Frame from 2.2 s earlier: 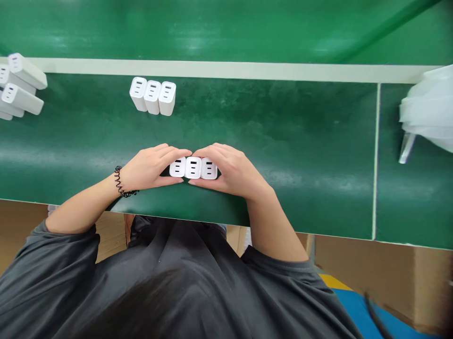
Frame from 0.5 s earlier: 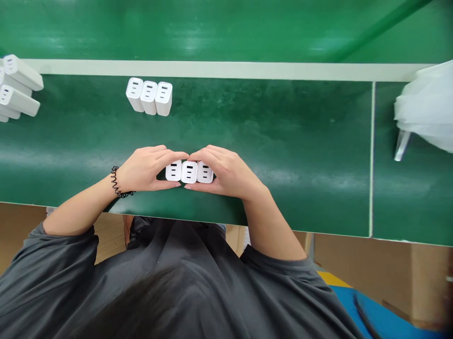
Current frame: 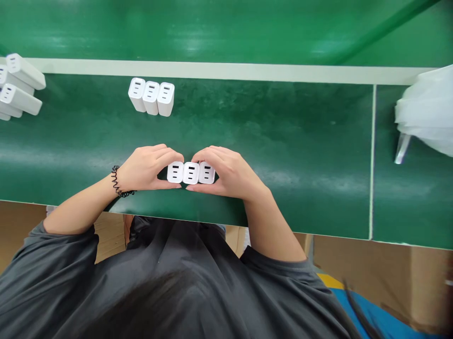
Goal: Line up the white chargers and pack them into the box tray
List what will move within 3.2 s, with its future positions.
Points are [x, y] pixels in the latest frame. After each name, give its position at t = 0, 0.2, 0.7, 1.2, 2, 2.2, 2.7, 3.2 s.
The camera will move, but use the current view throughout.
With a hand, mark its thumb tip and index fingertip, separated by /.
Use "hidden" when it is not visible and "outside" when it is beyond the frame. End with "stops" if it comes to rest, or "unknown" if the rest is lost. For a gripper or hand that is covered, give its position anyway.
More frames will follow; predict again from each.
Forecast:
white charger: [176, 171] [176, 172] [161, 138] [180, 103] [84, 80] [69, 78] stops
white charger: [191, 172] [191, 173] [189, 172] [187, 171] [187, 169] [187, 169] [188, 168] [183, 164]
white charger: [207, 172] [207, 173] [206, 172] [202, 171] [201, 169] [202, 168] [205, 170] [198, 169]
row of three white chargers: [151, 97] [151, 97] [151, 97] [150, 94] [60, 76] [54, 79] [37, 87] [37, 87]
left hand: [183, 184]/[180, 164] [184, 183]/[182, 163] [169, 152]/[167, 125] [182, 120]/[183, 90] [92, 88]/[73, 61] [103, 91]/[77, 49] [188, 182]/[190, 151] [185, 177]/[191, 148]
right hand: [186, 187]/[192, 166] [186, 187]/[193, 166] [185, 186]/[192, 166] [184, 185]/[187, 163] [183, 184]/[184, 163] [183, 185]/[184, 164] [185, 176]/[188, 159] [180, 183]/[183, 155]

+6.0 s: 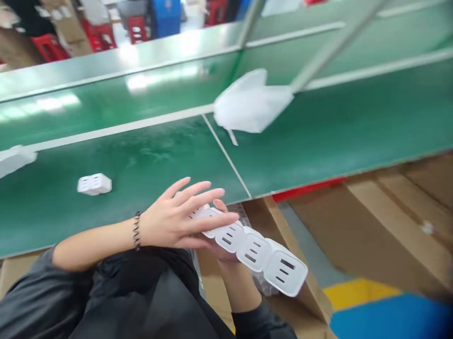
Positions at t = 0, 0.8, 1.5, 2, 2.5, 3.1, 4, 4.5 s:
white charger: [87, 186] [87, 186] [87, 186] [87, 186] [87, 186] [87, 186] [84, 185] [106, 167]
white charger: [101, 184] [101, 184] [101, 184] [101, 184] [101, 184] [101, 184] [101, 184] [110, 164]
white charger: [197, 216] hidden hidden hidden hidden hidden [75, 209] [75, 209]
white charger: [212, 222] [79, 165] [86, 217] [95, 209] [93, 209] [93, 207] [83, 205] [83, 205]
white charger: [230, 235] [82, 160] [92, 215] [100, 208] [101, 209] [107, 213] stops
white charger: hidden [86, 154] [89, 212] [101, 200] [106, 200] [103, 197] [103, 197] [118, 193]
white charger: hidden [59, 144] [41, 203] [68, 194] [79, 194] [82, 191] [59, 192] [66, 189]
left hand: [208, 240]/[229, 209] [90, 170]/[87, 153] [95, 222]/[94, 209] [99, 215]/[97, 201] [98, 213]/[97, 198] [98, 215]/[97, 192] [75, 197]/[76, 181] [108, 174]/[113, 156]

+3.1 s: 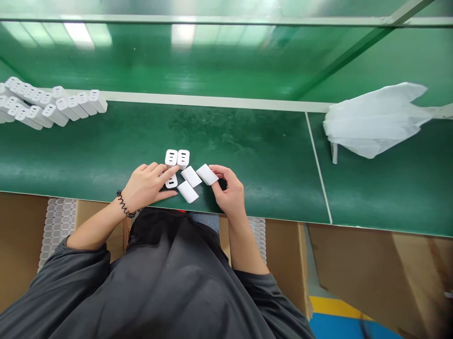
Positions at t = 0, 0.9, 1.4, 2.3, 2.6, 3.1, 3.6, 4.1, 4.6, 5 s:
white charger: [171, 157] [171, 156] [183, 139] stops
white charger: [183, 158] [183, 158] [194, 140] stops
white charger: [188, 192] [188, 192] [188, 192] [188, 192] [188, 192] [188, 192] [188, 192] [187, 190] [179, 181] [180, 182]
white charger: [192, 176] [192, 176] [203, 175] [203, 171] [197, 170] stops
left hand: [177, 190]/[178, 167] [171, 170]/[170, 152] [188, 150]/[199, 131] [161, 191]/[158, 163] [164, 191]/[162, 166] [161, 186]/[158, 163] [161, 189]/[159, 162] [169, 187]/[174, 173] [170, 191]/[170, 174] [182, 191]/[184, 172]
right hand: [212, 178]/[208, 167] [198, 180]/[197, 163] [202, 177]/[201, 167] [201, 177]/[206, 169] [199, 179]/[207, 163] [168, 185]/[168, 170] [178, 185]/[172, 168] [186, 197]/[192, 181] [190, 187]/[177, 176] [197, 177]/[199, 163]

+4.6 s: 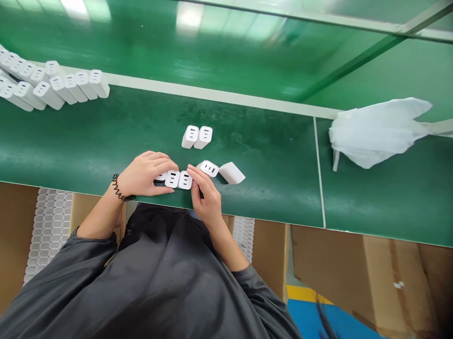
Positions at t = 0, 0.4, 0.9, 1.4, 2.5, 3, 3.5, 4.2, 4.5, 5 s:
white charger: [185, 180] [186, 180] [183, 176] [183, 175] [184, 174] [186, 175] [186, 177] [186, 177] [185, 176] [195, 180]
white charger: [207, 169] [206, 171] [200, 176] stops
white charger: [232, 173] [232, 173] [232, 175] [234, 181] [220, 184] [216, 181] [210, 180] [204, 180] [205, 181] [224, 173]
left hand: [176, 189]/[176, 171] [189, 190]/[191, 171] [186, 185]/[189, 167] [186, 186]/[188, 166] [173, 184]/[177, 166] [174, 186]/[179, 165] [162, 189]/[163, 152] [158, 186]/[162, 155] stops
right hand: [197, 187]/[185, 175] [204, 176]/[208, 161] [221, 176]/[219, 158] [223, 186]/[237, 164] [195, 186]/[198, 162] [200, 190]/[203, 164] [196, 190]/[205, 162] [194, 190]/[204, 163] [194, 190]/[202, 163] [217, 173]/[221, 159]

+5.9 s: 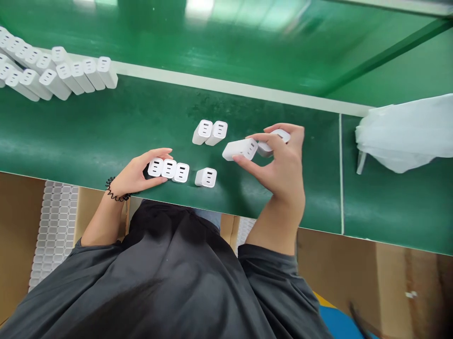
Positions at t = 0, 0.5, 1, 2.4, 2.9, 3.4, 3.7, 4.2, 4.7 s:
white charger: [156, 167] [156, 166] [154, 168] [152, 164] [152, 164] [152, 164] [152, 164] [165, 167] [170, 169]
white charger: [168, 169] [164, 167] [167, 168] [175, 171] [173, 166] [149, 84] [147, 93] [146, 89] [146, 89]
white charger: [207, 177] [207, 177] [207, 177] [207, 177] [207, 177] [207, 177] [207, 177] [198, 172] [197, 173]
white charger: [240, 150] [228, 133] [234, 102] [128, 91] [114, 80] [115, 78] [116, 77] [119, 82] [119, 82]
white charger: [275, 140] [249, 138] [251, 104] [138, 94] [137, 97] [139, 97] [137, 95] [133, 91] [133, 91]
left hand: [166, 179]/[171, 152] [166, 178]/[170, 150] [166, 180]/[170, 151] [134, 99]/[124, 60] [153, 97]/[155, 77] [149, 109]/[150, 74] [158, 113]/[163, 78] [165, 174]/[191, 153] [171, 178]/[199, 154]
right hand: [230, 158]/[243, 143] [220, 149]/[235, 121] [223, 116]/[237, 96] [138, 105]/[129, 77] [169, 174]/[159, 153] [148, 99]/[139, 76] [176, 124]/[165, 100] [191, 181]/[195, 159] [187, 181]/[191, 159]

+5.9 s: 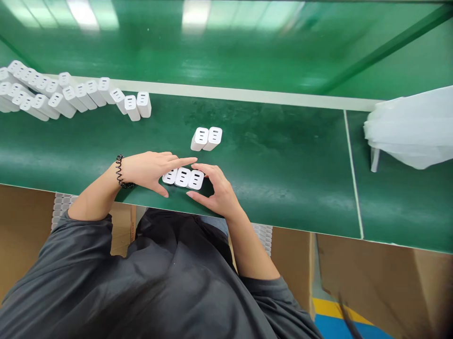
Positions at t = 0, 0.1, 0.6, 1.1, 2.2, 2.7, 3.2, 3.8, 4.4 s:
white charger: [200, 138] [200, 138] [200, 138] [199, 154] [196, 160] [196, 160] [172, 117] [173, 121] [175, 141]
white charger: [213, 138] [213, 138] [213, 137] [212, 155] [208, 160] [208, 160] [211, 155] [190, 153] hidden
white charger: [170, 176] [169, 176] hidden hidden hidden hidden [166, 165] [170, 165] [182, 181]
white charger: [183, 177] [183, 177] hidden hidden hidden hidden [167, 151] [171, 151] [180, 166]
white charger: [196, 179] [196, 179] [196, 184] [183, 159] [185, 163] [186, 162] [169, 136] [171, 137] [177, 154]
left hand: [168, 194]/[195, 159] [169, 194]/[194, 159] [196, 202]/[200, 174] [187, 169]/[182, 151] [200, 173]/[193, 150] [201, 172]/[194, 149] [156, 102]/[179, 123] [159, 110]/[179, 126] [160, 116]/[165, 109]
right hand: [187, 192]/[191, 167] [188, 191]/[192, 167] [200, 151]/[205, 127] [195, 165]/[193, 145] [201, 170]/[196, 142] [201, 169]/[196, 140] [204, 162]/[197, 146] [173, 168]/[171, 128] [192, 171]/[183, 149]

